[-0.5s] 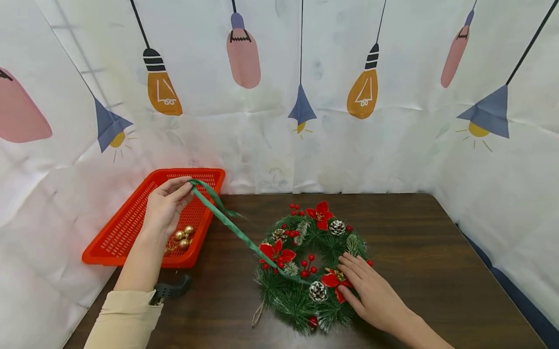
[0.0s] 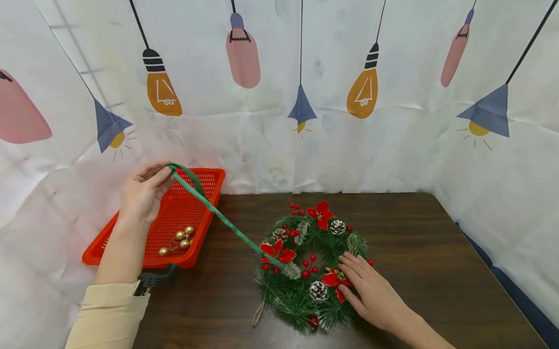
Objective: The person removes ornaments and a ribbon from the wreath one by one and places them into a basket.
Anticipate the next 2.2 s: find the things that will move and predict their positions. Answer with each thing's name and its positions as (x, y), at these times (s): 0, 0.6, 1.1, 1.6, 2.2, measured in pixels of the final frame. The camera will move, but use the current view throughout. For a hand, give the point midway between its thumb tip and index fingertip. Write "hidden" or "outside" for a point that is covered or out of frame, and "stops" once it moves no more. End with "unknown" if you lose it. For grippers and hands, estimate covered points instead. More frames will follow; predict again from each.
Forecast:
green ribbon: (209, 205) (179, 188) (139, 177) (137, 186) (135, 195)
left hand: (159, 165) (126, 144) (80, 122) unknown

